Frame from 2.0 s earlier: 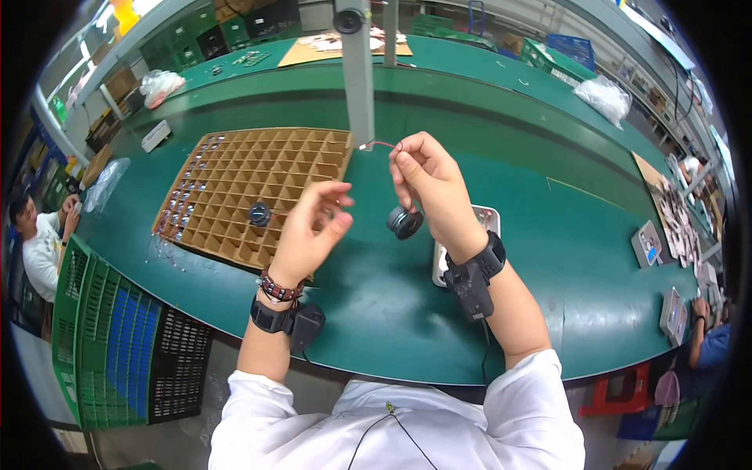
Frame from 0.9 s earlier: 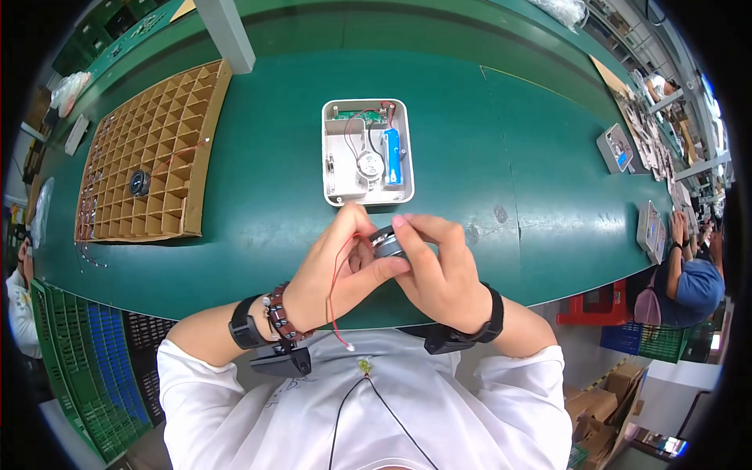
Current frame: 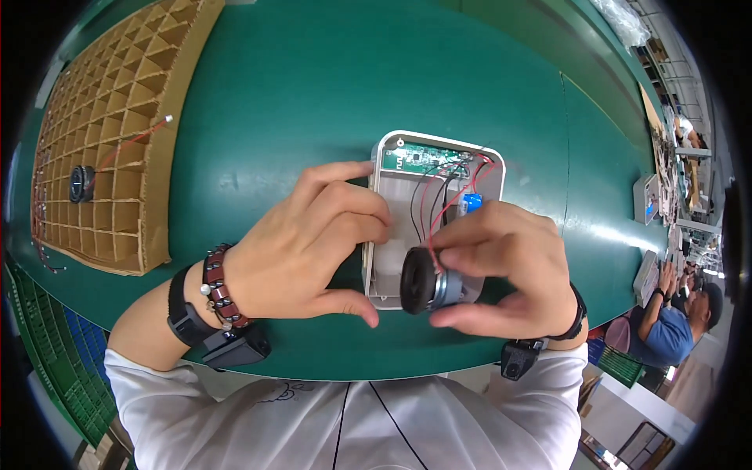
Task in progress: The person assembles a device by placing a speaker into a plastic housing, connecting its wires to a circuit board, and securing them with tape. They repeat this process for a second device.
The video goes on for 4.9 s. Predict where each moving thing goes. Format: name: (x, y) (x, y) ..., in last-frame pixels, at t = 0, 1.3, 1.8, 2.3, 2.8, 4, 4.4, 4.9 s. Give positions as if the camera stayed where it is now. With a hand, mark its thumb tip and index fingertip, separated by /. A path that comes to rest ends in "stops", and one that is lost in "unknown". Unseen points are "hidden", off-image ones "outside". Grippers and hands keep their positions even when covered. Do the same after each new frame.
round black speaker with wires: (432, 282) (390, 274) (393, 274) (390, 270) (389, 242) (434, 342) (430, 341) (428, 346)
white plastic housing with blue battery: (435, 219) (434, 228) (436, 231) (432, 223) (429, 214) (472, 316) stops
left hand: (373, 316)/(373, 230) (365, 332)/(366, 247) (365, 323)/(370, 281) (364, 316)/(366, 287) (363, 292)/(361, 250) (439, 313)/(449, 304) (429, 300)/(433, 299) (427, 297)/(424, 310)
right hand: (432, 307)/(451, 261) (396, 305)/(413, 262) (393, 302)/(411, 259) (391, 303)/(412, 259) (391, 266)/(406, 234) (462, 332)/(482, 312) (461, 329)/(486, 293) (483, 314)/(491, 297)

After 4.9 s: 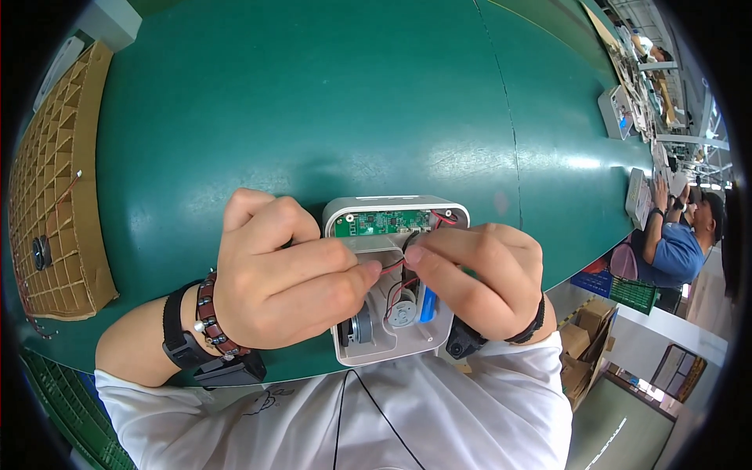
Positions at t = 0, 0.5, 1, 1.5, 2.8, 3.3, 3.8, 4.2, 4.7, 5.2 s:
white plastic housing with blue battery: (394, 282) (402, 284) (412, 286) (410, 286) (414, 288) (410, 288) (407, 292) (404, 296) (404, 302) (410, 301)
left hand: (350, 271)/(340, 288) (356, 270)/(377, 240) (361, 274)/(378, 222) (361, 268)/(379, 218) (359, 269)/(378, 218) (356, 269)/(376, 218) (338, 267)/(368, 219) (354, 275)/(373, 222) (357, 282)/(374, 222) (359, 279)/(374, 215)
right hand: (423, 277)/(416, 255) (428, 259)/(421, 249) (435, 246)/(431, 231) (428, 240)/(431, 230) (426, 240)/(436, 234) (428, 255)/(424, 260) (450, 273)/(441, 269) (436, 273)/(438, 256) (439, 257)/(443, 245) (428, 263)/(439, 253)

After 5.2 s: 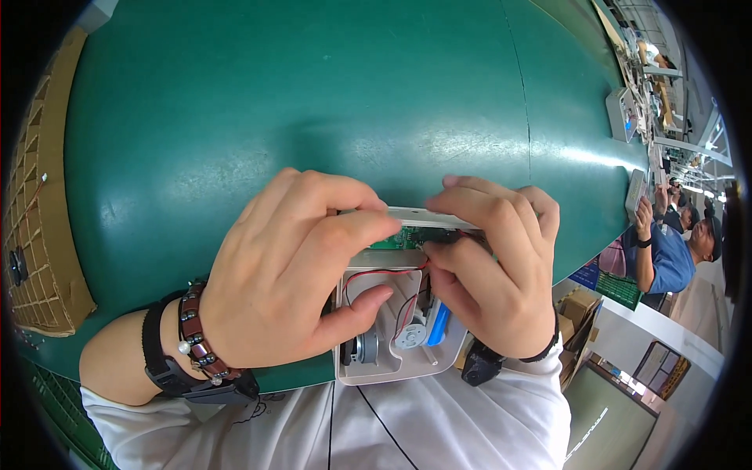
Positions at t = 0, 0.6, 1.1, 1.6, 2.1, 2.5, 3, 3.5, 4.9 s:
round black speaker with wires: (361, 347) (377, 345) hidden hidden hidden hidden hidden hidden hidden
white plastic housing with blue battery: (404, 296) (404, 277) (526, 176) (654, 182) (654, 182) hidden hidden hidden hidden
round black speaker with wires: (18, 267) (18, 267) (18, 267) (18, 267) (18, 267) (18, 267) hidden hidden (246, 341)
white plastic housing with blue battery: hidden outside outside outside (474, 77) (324, 381) (244, 333) hidden (241, 308)
left hand: (359, 285)/(383, 220) (385, 287)/(381, 193) (278, 84)/(264, 34) outside (354, 99)/(362, 78) (285, 205)/(272, 187) (264, 116)/(259, 75) (142, 120)/(151, 66) (234, 337)/(194, 272)
right hand: (434, 267)/(449, 259) (426, 330)/(430, 267) (491, 229)/(501, 217) (549, 127)/(547, 123) (472, 114)/(481, 84) (314, 201)/(332, 124) unknown

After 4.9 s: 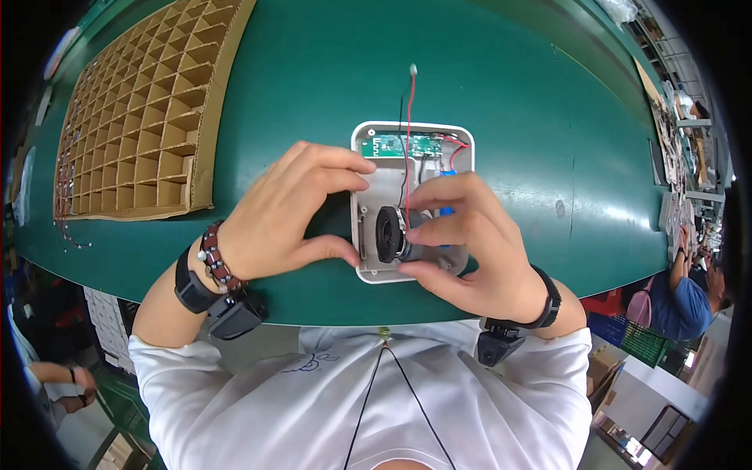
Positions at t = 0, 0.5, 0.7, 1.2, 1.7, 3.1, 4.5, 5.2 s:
round black speaker with wires: (397, 235) (383, 251) (386, 255) (383, 246) (387, 246) (388, 249) (380, 237) (379, 240)
white plastic housing with blue battery: (412, 202) (414, 204) (417, 207) (417, 204) (416, 199) (421, 212) (415, 184) (412, 191)
white plastic housing with blue battery: hidden hidden hidden hidden hidden outside (371, 9) (371, 9)
left hand: (355, 258)/(362, 185) (363, 275)/(345, 209) (363, 278)/(347, 212) (359, 282)/(351, 251) (342, 272)/(351, 258) (349, 265)/(376, 256) (385, 144)/(383, 123) (372, 152)/(389, 130)
right hand: (406, 272)/(416, 239) (396, 277)/(399, 244) (399, 278)/(400, 243) (397, 278)/(400, 240) (397, 269)/(396, 230) (387, 25)/(392, 6) (445, 165)/(435, 143) (457, 206)/(452, 197)

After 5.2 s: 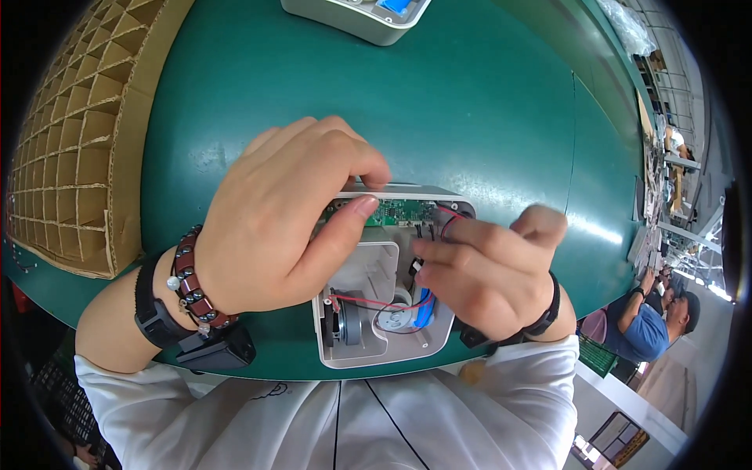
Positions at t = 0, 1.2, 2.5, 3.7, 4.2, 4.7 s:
left hand: (342, 200)/(369, 176) (350, 210)/(379, 187) (351, 183)/(373, 161) unknown
right hand: (438, 270)/(436, 270) (433, 244)/(436, 236) (426, 270)/(439, 231) (412, 268)/(405, 225) (396, 279)/(391, 235) (425, 267)/(458, 227)

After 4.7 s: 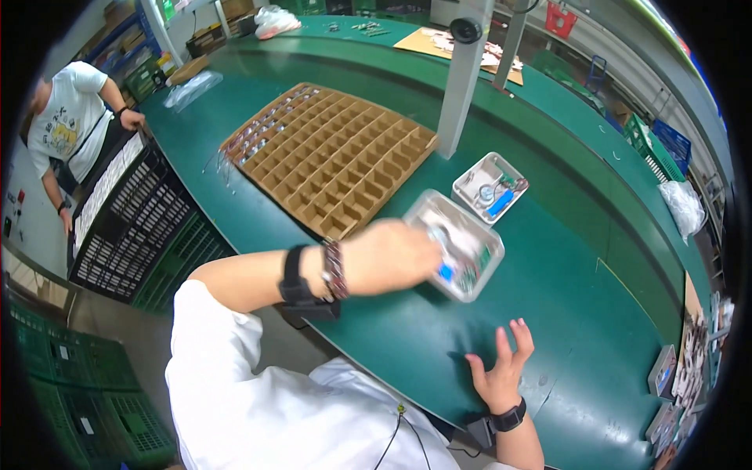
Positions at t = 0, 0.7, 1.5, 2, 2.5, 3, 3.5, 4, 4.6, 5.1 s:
white plastic housing with blue battery: (452, 244) (472, 324) (475, 321) (482, 325) (458, 324) (475, 363) (481, 368) (485, 361) (481, 364) (481, 366)
round black speaker with wires: hidden hidden (443, 269) (472, 366) (517, 374) (526, 354) (477, 361) (464, 375) (447, 385) (446, 383)
left hand: (420, 267)/(416, 262) (266, 127)/(264, 121) (433, 238)/(430, 236) (477, 353)/(470, 351) (483, 294)/(494, 285) (439, 368)/(455, 329) (441, 378)/(478, 331) (435, 383)/(469, 354) (430, 380)/(460, 340) (428, 386)/(449, 346)
right hand: (466, 355)/(491, 329) (445, 371)/(455, 352) (459, 368)/(483, 351) (459, 380)/(487, 360) (543, 386)/(523, 353) (540, 371)/(539, 340) (463, 381)/(492, 349) (448, 390)/(478, 367) (452, 402)/(466, 385) (441, 403)/(461, 380)

